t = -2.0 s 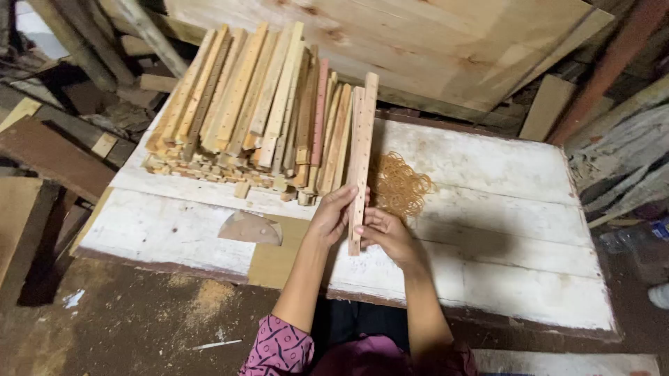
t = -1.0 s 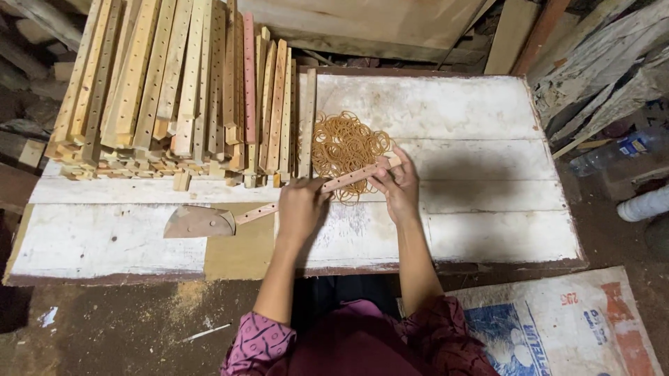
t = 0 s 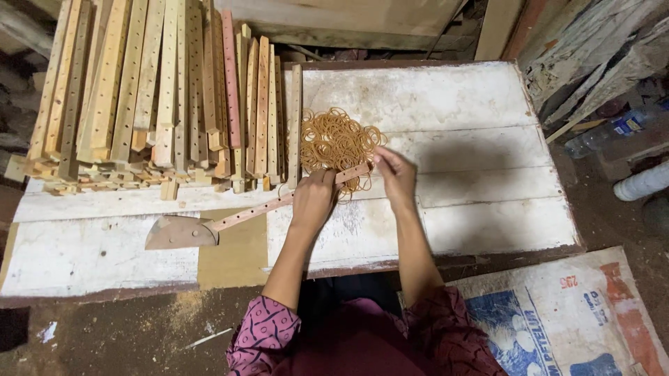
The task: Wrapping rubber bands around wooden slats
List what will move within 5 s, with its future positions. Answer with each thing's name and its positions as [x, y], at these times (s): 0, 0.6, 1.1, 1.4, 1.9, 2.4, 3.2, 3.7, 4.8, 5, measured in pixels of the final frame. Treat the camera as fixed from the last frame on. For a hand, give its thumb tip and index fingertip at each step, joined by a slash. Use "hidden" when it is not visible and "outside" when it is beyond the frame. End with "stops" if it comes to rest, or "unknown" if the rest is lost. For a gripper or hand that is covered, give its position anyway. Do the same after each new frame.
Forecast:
pair of pinkish drilled wooden slats: [292, 198] [293, 199] [289, 198] [290, 200] [301, 190] [297, 210] [290, 214] [349, 141] [333, 184] [312, 200]
tan rubber band: hidden [328, 142] [378, 159] [350, 181] [350, 179] [361, 202] [364, 206] hidden hidden [253, 220]
left hand: [338, 189]/[333, 176] [339, 185]/[335, 177] [339, 187]/[336, 175] [344, 192]/[341, 177] [347, 175]/[344, 160] [356, 208]/[349, 206] [351, 222]/[348, 201] [386, 193]/[377, 194] [302, 213]/[300, 198] [340, 201]/[336, 176]
right hand: [375, 158]/[377, 145] [328, 140]/[324, 138] [381, 158]/[382, 147] [347, 180]/[345, 166] [407, 206]/[405, 201] [377, 188]/[364, 169] [369, 215]/[370, 198] [411, 196]/[411, 189] [395, 148]/[405, 136] [377, 171]/[395, 154]

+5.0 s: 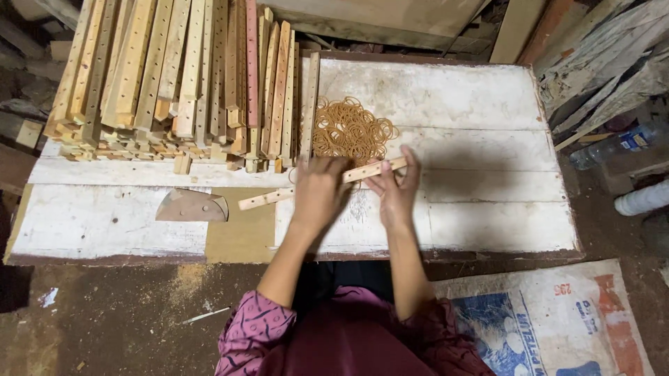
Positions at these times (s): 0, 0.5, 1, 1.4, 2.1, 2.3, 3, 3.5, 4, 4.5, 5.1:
pair of pinkish drilled wooden slats: [323, 184] [308, 184] [295, 185] [293, 187] [296, 187] [300, 187] [299, 181] [304, 193] [308, 208] [299, 196] [299, 201]
tan rubber band: [264, 198] [252, 194] [252, 195] [251, 196] [250, 195] [248, 195] [243, 207] [240, 203] [251, 245] [239, 199] [246, 194]
tan rubber band: hidden hidden hidden [346, 133] [351, 134] [376, 150] [356, 179] [374, 182] [361, 176] hidden hidden
left hand: [350, 187]/[348, 163] [351, 188]/[349, 177] [349, 187]/[346, 176] [349, 188]/[346, 177] [348, 187]/[345, 176] [348, 185]/[344, 176] [346, 169]/[349, 149] [359, 192]/[364, 180] [348, 195]/[349, 175] [350, 204]/[353, 194] [354, 217]/[353, 208]
right hand: [389, 160]/[408, 145] [376, 169]/[378, 162] [332, 137]/[329, 134] [344, 139]/[345, 129] [349, 134]/[353, 125] [387, 139]/[380, 133] [362, 201]/[351, 221] [399, 174]/[386, 155] [386, 186]/[388, 148] [364, 206]/[364, 185] [370, 220]/[367, 203]

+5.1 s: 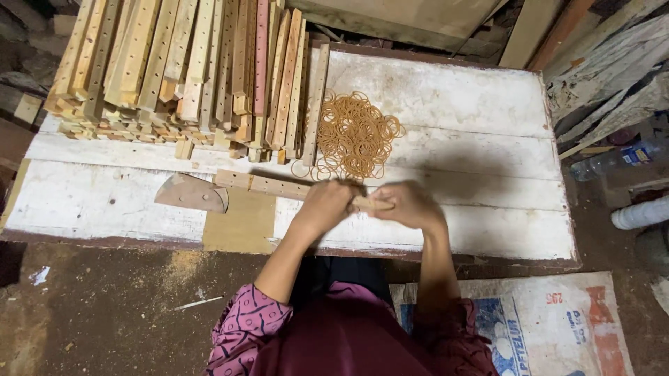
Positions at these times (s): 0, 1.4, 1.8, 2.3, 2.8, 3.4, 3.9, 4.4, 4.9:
pair of pinkish drilled wooden slats: [305, 193] [516, 105] [517, 104] [501, 121] stops
pair of pale drilled wooden slats: hidden hidden hidden hidden hidden hidden hidden [260, 62] [282, 70]
reddish-pink wooden slat: [261, 54] [261, 54] [261, 54] [261, 54] [265, 43] [267, 58] [301, 61] stops
left hand: [358, 213]/[357, 205] [500, 154]/[503, 156] [462, 158]/[470, 143] [296, 128]/[296, 121] [252, 130]/[246, 128] [265, 132]/[255, 130] [237, 117]/[220, 128] [274, 121]/[245, 127] [301, 137]/[285, 132]
right hand: [374, 218]/[372, 201] [508, 143]/[506, 143] [501, 143]/[494, 144] [305, 137]/[301, 124] [263, 101]/[273, 90] [270, 128]/[279, 102] [244, 87]/[238, 69] [278, 113]/[285, 88] [302, 128]/[306, 106]

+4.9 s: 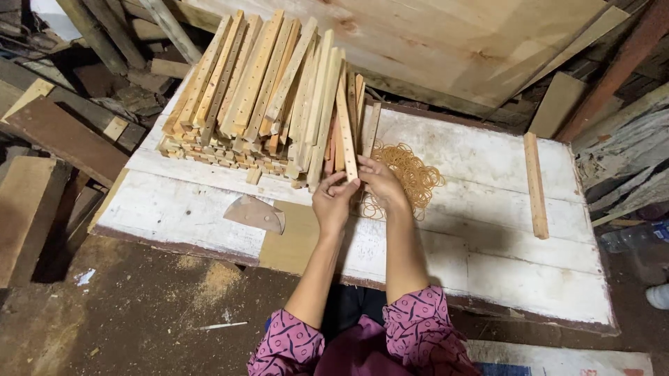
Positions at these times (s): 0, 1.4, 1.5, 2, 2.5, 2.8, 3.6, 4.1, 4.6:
pair of pale drilled wooden slats: [346, 125] [372, 161] [374, 160] [369, 179] [342, 149] [346, 144] [357, 149] [388, 200] [375, 210]
reddish-pink wooden slat: [363, 119] [363, 119] [363, 119] [363, 119] [362, 119] [364, 127] [370, 141] stops
brown wooden slat: hidden [374, 146] [375, 145] [392, 133] [381, 141] stops
left hand: [358, 181]/[343, 175] [368, 204]/[368, 197] [367, 204]/[369, 197] [358, 220]/[356, 214] [337, 195]/[335, 191] [340, 189]/[336, 184] [358, 203]/[348, 194] [331, 226]/[332, 216] [410, 216]/[409, 199]
right hand: [354, 173]/[358, 155] [372, 192]/[383, 178] [376, 193]/[384, 178] [396, 170]/[400, 161] [345, 168]/[350, 154] [350, 173]/[359, 158] [356, 188]/[359, 183] [423, 177]/[444, 175] [420, 197]/[452, 191]

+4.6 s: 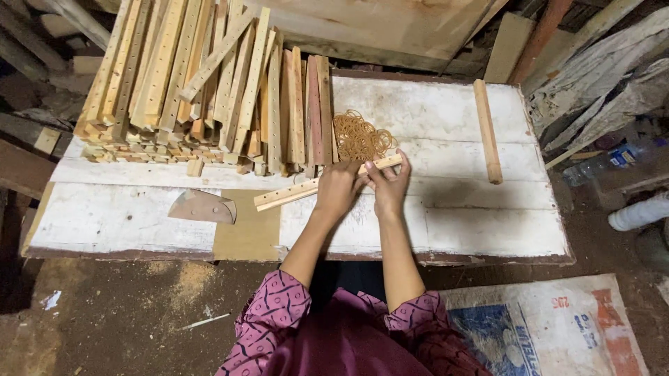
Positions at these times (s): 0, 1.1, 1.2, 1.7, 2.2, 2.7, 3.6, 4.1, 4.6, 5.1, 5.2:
pair of pale drilled wooden slats: [328, 182] [305, 189] [305, 191] [304, 189] [304, 187] [304, 180] [318, 194] [316, 195] [378, 99] [363, 111] [366, 121]
tan rubber band: hidden hidden [360, 143] [358, 143] [375, 159] [351, 178] [364, 164] [378, 179] hidden hidden hidden
left hand: [365, 181]/[361, 165] [354, 180]/[350, 169] [355, 183]/[349, 171] [354, 182]/[350, 169] [354, 177]/[350, 166] [356, 161]/[350, 147] [368, 180]/[361, 154] [378, 195]/[371, 168] [405, 155]/[389, 147] [367, 159]/[360, 155] [367, 163]/[360, 160]
right hand: [369, 161]/[402, 150] [377, 142]/[379, 137] [358, 144]/[357, 136] [357, 144]/[357, 132] [376, 158]/[380, 144] [364, 198]/[356, 218] [376, 160]/[361, 153] [387, 179]/[385, 165] [406, 177]/[402, 174] [358, 165]/[356, 163] [352, 171]/[351, 170]

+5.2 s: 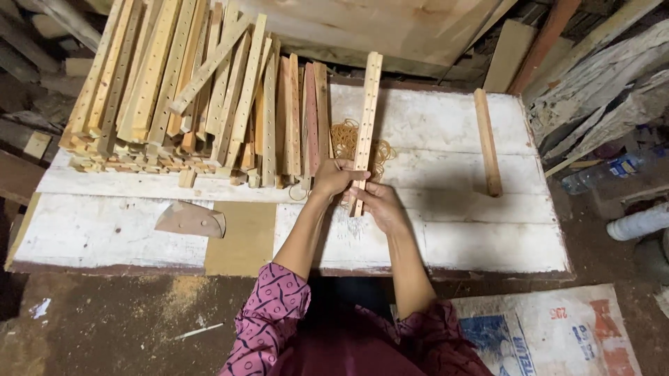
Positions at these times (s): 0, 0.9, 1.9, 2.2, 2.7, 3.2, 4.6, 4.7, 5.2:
pair of pale drilled wooden slats: [366, 134] [328, 191] [312, 195] [315, 191] [314, 191] [310, 191] [370, 126] [364, 113] [356, 130]
tan rubber band: hidden [274, 206] [268, 202] [266, 200] [259, 202] [258, 223] [337, 83] [342, 69] [354, 76]
tan rubber band: hidden hidden hidden [367, 137] [382, 169] [360, 187] hidden hidden hidden
left hand: [366, 175]/[359, 172] [368, 190]/[358, 187] [356, 189]/[353, 181] [356, 191]/[351, 179] [360, 186]/[350, 174] [354, 171]/[354, 155] [399, 175]/[394, 178] [389, 175]/[376, 164] [361, 177]/[353, 169]
right hand: [350, 185]/[349, 183] [394, 173]/[403, 163] [350, 148]/[346, 148] [365, 136]/[369, 128] [382, 170]/[393, 154] [391, 204]/[368, 223] [409, 194]/[410, 181] [397, 182]/[402, 170] [367, 181]/[365, 173]

